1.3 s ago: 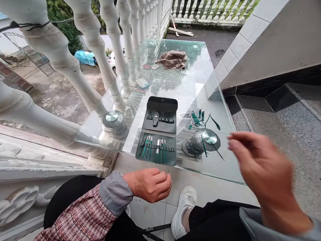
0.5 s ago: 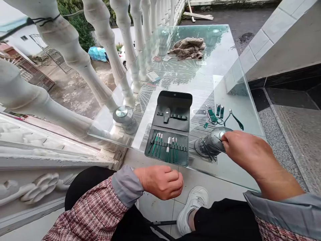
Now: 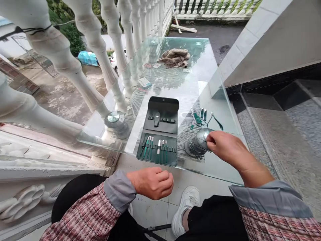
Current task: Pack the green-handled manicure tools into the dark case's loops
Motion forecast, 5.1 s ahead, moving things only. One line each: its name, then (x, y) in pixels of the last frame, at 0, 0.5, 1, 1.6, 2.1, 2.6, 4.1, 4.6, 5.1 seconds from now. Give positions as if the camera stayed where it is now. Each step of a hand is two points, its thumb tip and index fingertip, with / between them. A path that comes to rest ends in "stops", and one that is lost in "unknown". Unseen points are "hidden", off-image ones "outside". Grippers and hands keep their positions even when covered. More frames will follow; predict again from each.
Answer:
right hand: (213, 143)/(211, 146) (215, 144)/(211, 143) (224, 144)/(218, 143) (222, 143)/(214, 140) (212, 145)/(209, 144) unknown

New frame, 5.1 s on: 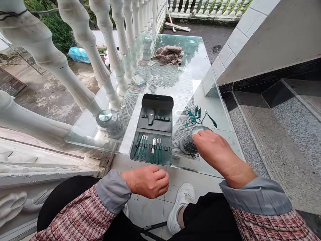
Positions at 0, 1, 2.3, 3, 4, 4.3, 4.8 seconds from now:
flat green-handled manicure tool: hidden hidden (174, 164) (153, 138) (145, 146) stops
left hand: (165, 186)/(163, 182) (176, 200)/(172, 195) (171, 169)/(171, 180) (172, 179)/(172, 187) (168, 173)/(170, 180) (168, 173)/(170, 178) (170, 174)/(171, 182)
right hand: (203, 142)/(198, 147) (194, 136)/(192, 139) (174, 158)/(171, 153) (153, 125)/(156, 124) (147, 135)/(144, 137) (150, 134)/(143, 135) (203, 127)/(202, 123)

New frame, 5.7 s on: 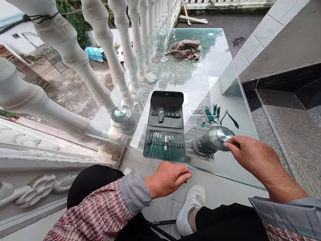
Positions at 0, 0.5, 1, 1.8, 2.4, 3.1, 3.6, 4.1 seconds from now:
long thin manicure pick: (224, 143) (224, 139) (229, 138) hidden hidden (194, 154) (192, 148) (183, 139)
left hand: (189, 176)/(188, 181) (189, 175)/(187, 180) (191, 177)/(191, 177) (188, 178)/(189, 157) (188, 174)/(191, 160) (184, 160)/(185, 171) (187, 170)/(193, 173) (188, 178)/(189, 169)
right hand: (225, 143)/(229, 149) (227, 143)/(230, 149) (232, 140)/(233, 144) (217, 143)/(215, 144) (212, 145)/(210, 148) (208, 145)/(208, 141) (192, 143)/(192, 144) (180, 130)/(186, 130)

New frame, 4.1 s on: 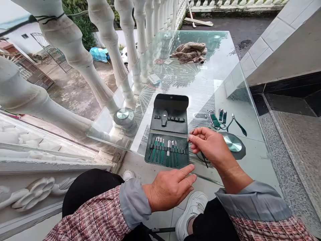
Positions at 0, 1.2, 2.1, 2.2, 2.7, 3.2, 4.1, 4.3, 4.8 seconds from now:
long thin manicure pick: (189, 145) (186, 144) (185, 151) (185, 151) (185, 154) stops
left hand: (192, 188)/(194, 178) (186, 183)/(193, 177) (186, 183)/(193, 177) (185, 183)/(193, 177) (183, 184)/(193, 177) (185, 182)/(195, 176) (186, 186)/(193, 179) (186, 185)/(193, 178) (194, 185)/(193, 182)
right hand: (185, 136)/(191, 136) (185, 136)/(187, 143) (186, 138)/(187, 145) (188, 140)/(188, 147) (191, 141)/(194, 148) (229, 150)/(227, 152) (220, 150)/(220, 154) (222, 146)/(223, 149) (191, 162)/(187, 153)

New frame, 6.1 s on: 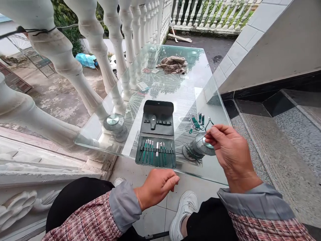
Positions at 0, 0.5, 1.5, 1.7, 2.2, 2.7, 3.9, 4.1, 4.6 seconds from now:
thin dark manicure pick: (202, 139) (172, 140) (170, 145) (169, 147) (167, 150) (167, 153) (166, 157) stops
left hand: (178, 178)/(176, 190) (173, 166)/(176, 189) (179, 189)/(177, 190) (173, 185)/(174, 180) (168, 176)/(170, 174) (169, 176)/(170, 176) (170, 183)/(172, 179) (166, 180)/(169, 176) (170, 178)/(170, 174)
right hand: (210, 127)/(212, 128) (174, 130)/(176, 131) (171, 134)/(171, 137) (171, 135)/(172, 138) (169, 139)/(169, 143) (168, 145)/(168, 149) (193, 148)/(194, 152) (194, 148)/(194, 152) (177, 134)/(176, 127)

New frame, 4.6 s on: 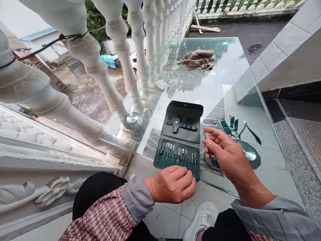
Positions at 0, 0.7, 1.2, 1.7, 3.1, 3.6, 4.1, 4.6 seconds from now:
slim green-handled manicure tool: (207, 145) (185, 142) (178, 143) (175, 152) (176, 157) (175, 156) stops
left hand: (193, 187)/(193, 182) (194, 189)/(194, 183) (194, 189)/(195, 184) (194, 190)/(194, 184) (197, 204)/(199, 195) (182, 184)/(185, 179) (183, 185)/(185, 179) (184, 187)/(186, 178)
right hand: (204, 139)/(203, 131) (182, 138)/(183, 132) (178, 139)/(177, 133) (177, 142)/(177, 148) (198, 148)/(194, 149) (179, 147)/(174, 151) (177, 143)/(177, 148) (174, 143)/(179, 149)

